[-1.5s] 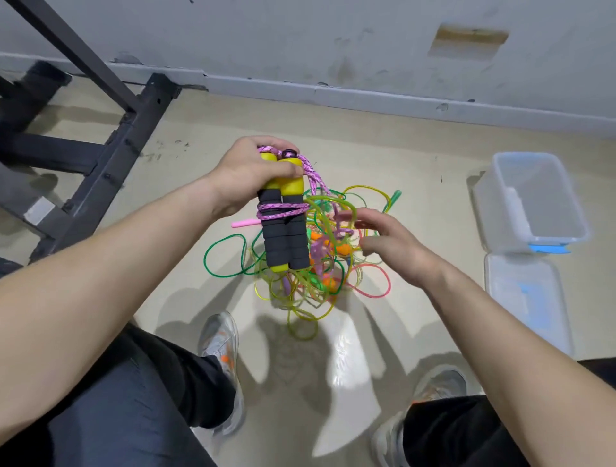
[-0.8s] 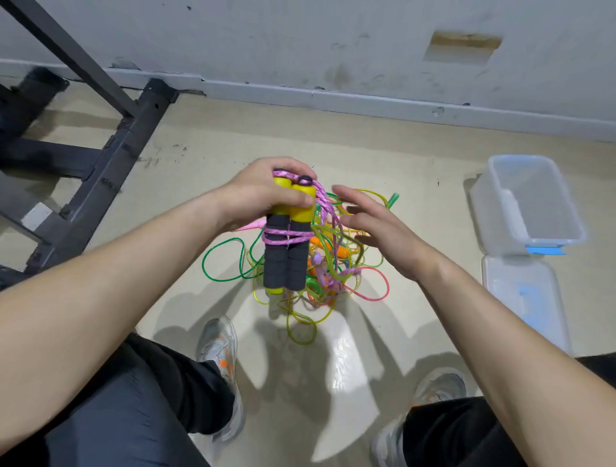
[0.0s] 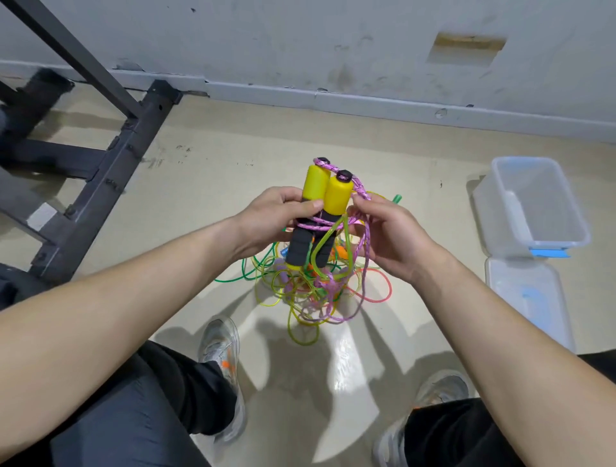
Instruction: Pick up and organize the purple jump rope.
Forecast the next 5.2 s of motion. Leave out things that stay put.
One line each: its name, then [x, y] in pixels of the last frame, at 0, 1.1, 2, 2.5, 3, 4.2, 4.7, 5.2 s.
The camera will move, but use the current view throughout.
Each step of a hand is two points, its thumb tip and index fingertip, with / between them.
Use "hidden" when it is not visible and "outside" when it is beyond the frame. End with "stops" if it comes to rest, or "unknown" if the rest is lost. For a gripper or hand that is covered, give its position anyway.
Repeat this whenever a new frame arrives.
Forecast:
purple jump rope with black and yellow handles: [320, 220] [310, 227] [308, 240] [316, 242] [311, 247] [330, 251] [328, 244] [345, 223]
yellow-green jump rope with lavender handles: [322, 274] [338, 281] [319, 286] [310, 280] [314, 285] [299, 276] [306, 279] [297, 281]
left hand: [322, 207]/[323, 209] [317, 247]/[315, 233] [304, 262]/[312, 248] [312, 236]/[316, 240] [302, 227]/[320, 225] [296, 221]/[302, 210] [298, 208]/[300, 211] [331, 211]/[345, 209]
right hand: [349, 200]/[341, 202] [342, 228]/[342, 229] [338, 246]/[333, 240] [341, 244]/[336, 233] [323, 249]/[321, 230] [336, 233]/[341, 236] [348, 229]/[354, 236] [379, 177]/[379, 194]

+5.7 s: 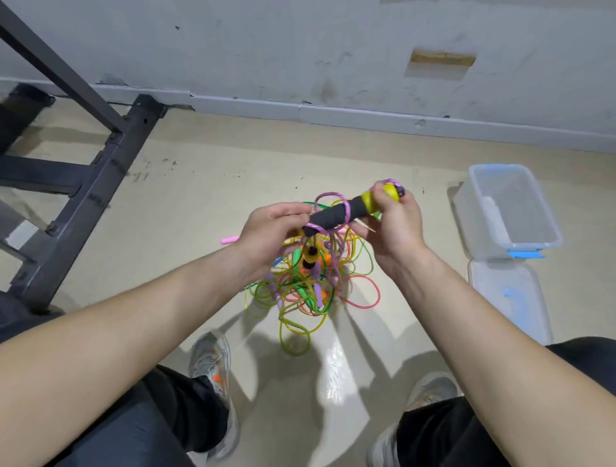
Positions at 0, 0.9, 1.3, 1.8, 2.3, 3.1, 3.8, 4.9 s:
purple jump rope with black and yellow handles: [337, 220] [345, 237] [351, 263] [345, 230] [342, 227] [332, 235] [333, 237] [322, 245]
yellow-green jump rope with lavender handles: [294, 294] [297, 300] [305, 304] [304, 288] [302, 287] [295, 282] [292, 289] [283, 292]
left hand: [308, 220]/[316, 213] [333, 267]/[336, 234] [279, 306]/[273, 304] [283, 251]/[280, 233] [274, 244]/[276, 256] [329, 217]/[326, 238] [272, 267]/[268, 273] [249, 265]/[251, 275]
right hand: [370, 185]/[373, 188] [355, 192]/[356, 177] [433, 190]/[429, 198] [350, 204]/[331, 217] [401, 210]/[392, 212] [338, 192]/[335, 220] [382, 193]/[381, 215] [367, 185]/[380, 204]

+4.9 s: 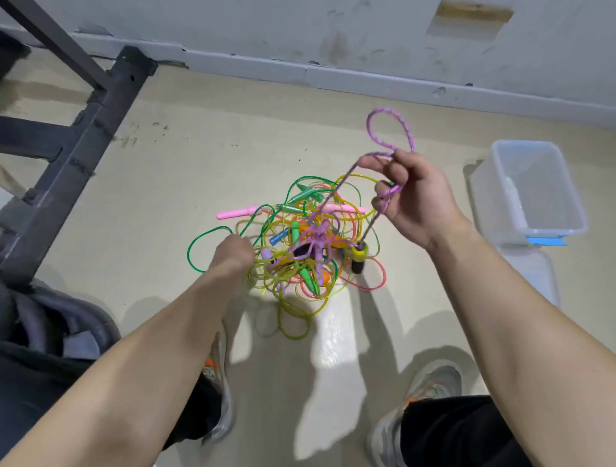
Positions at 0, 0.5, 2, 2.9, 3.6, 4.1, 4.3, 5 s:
purple jump rope with black and yellow handles: [332, 226] [355, 209] [411, 193] [387, 195] [372, 209] [377, 209] [376, 218] [372, 235]
yellow-green jump rope with lavender handles: [284, 274] [296, 279] [291, 253] [302, 263] [303, 263] [310, 259] [310, 252] [337, 264]
left hand: [247, 244]/[248, 255] [319, 217]/[311, 228] [245, 216]/[235, 233] [330, 191]/[331, 197] [328, 240]/[345, 220] [320, 203]/[324, 212] [327, 195]/[321, 204] [326, 248]/[335, 221]
right hand: [389, 156]/[405, 180] [421, 112]/[444, 138] [442, 172]/[438, 176] [410, 166]/[406, 171] [381, 180]/[374, 184] [395, 186]/[399, 189] [391, 195]/[390, 198] [376, 226]/[381, 226]

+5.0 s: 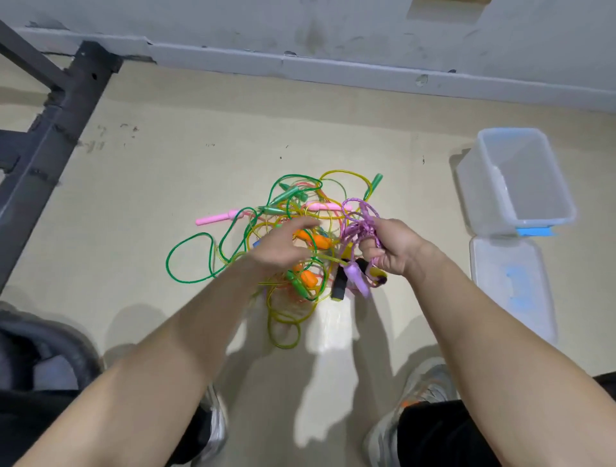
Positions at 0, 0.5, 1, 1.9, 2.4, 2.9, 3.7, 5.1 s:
purple jump rope with black and yellow handles: [358, 239] [359, 243] [358, 246] [363, 289] [363, 299] [366, 283] [362, 255] [366, 250]
yellow-green jump rope with lavender handles: [322, 272] [288, 267] [300, 251] [311, 260] [316, 270] [283, 264] [272, 272] [272, 272]
left hand: [310, 255]/[319, 225] [328, 242]/[320, 241] [316, 222]/[307, 218] [325, 234]/[312, 246] [322, 238]/[327, 233] [310, 219]/[301, 219] [334, 216]/[342, 231] [370, 228]/[378, 220]
right hand: [362, 228]/[367, 229] [373, 221]/[377, 228] [368, 224]/[369, 232] [318, 252]/[323, 238] [338, 240]/[353, 254] [371, 225]/[372, 241] [389, 194]/[390, 213] [377, 212]/[375, 204]

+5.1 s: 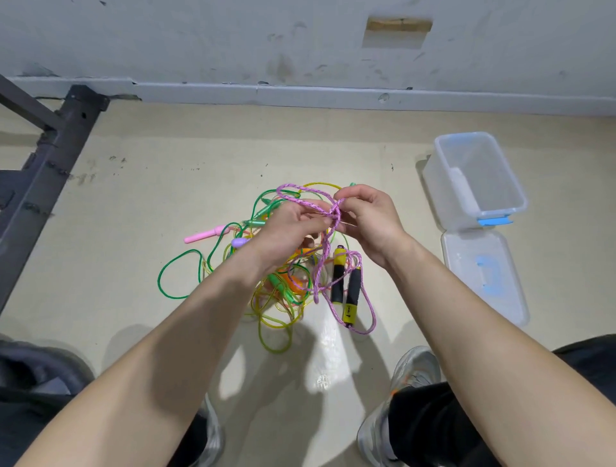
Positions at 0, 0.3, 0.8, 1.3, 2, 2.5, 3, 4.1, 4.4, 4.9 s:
purple jump rope with black and yellow handles: [331, 241] [334, 246] [339, 252] [338, 261] [338, 269] [350, 269] [348, 266] [345, 259] [338, 242] [338, 250]
left hand: [331, 221]/[337, 214] [288, 221]/[290, 210] [265, 217]/[257, 239] [198, 200]/[227, 229] [208, 215]/[200, 227] [358, 241]/[354, 238] [339, 237]/[341, 237] [305, 199]/[319, 211] [251, 179]/[250, 197] [288, 175]/[295, 174]
right hand: [338, 208]/[334, 201] [355, 206]/[350, 200] [399, 190]/[395, 196] [376, 227]/[394, 247] [402, 262]/[405, 267] [356, 236]/[354, 241] [350, 234]/[349, 234] [376, 228]/[358, 227] [437, 225]/[442, 242] [411, 258]/[409, 253]

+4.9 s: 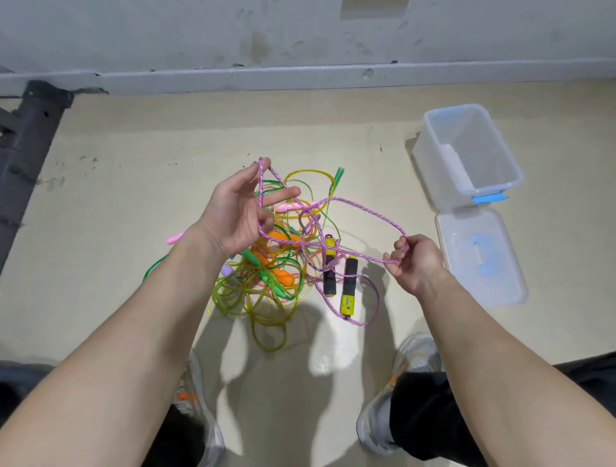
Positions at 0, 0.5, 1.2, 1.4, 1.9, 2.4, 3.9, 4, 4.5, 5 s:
purple jump rope with black and yellow handles: [325, 243] [325, 250] [306, 248] [306, 253] [318, 238] [336, 186] [297, 156] [272, 172] [289, 217] [269, 172]
left hand: [262, 166]/[271, 164] [274, 186]/[283, 182] [266, 218]/[279, 213] [269, 210]/[286, 205] [208, 171]/[209, 163] [151, 50]/[127, 12] [279, 127]/[281, 136] [230, 134]/[235, 145] [104, 128]/[122, 172] outside
right hand: [404, 244]/[402, 240] [377, 232]/[372, 221] [317, 243]/[319, 228] [283, 228]/[300, 221] [330, 199]/[330, 194] [434, 96]/[434, 100] outside outside [491, 50]/[484, 101] [282, 142]/[255, 148]

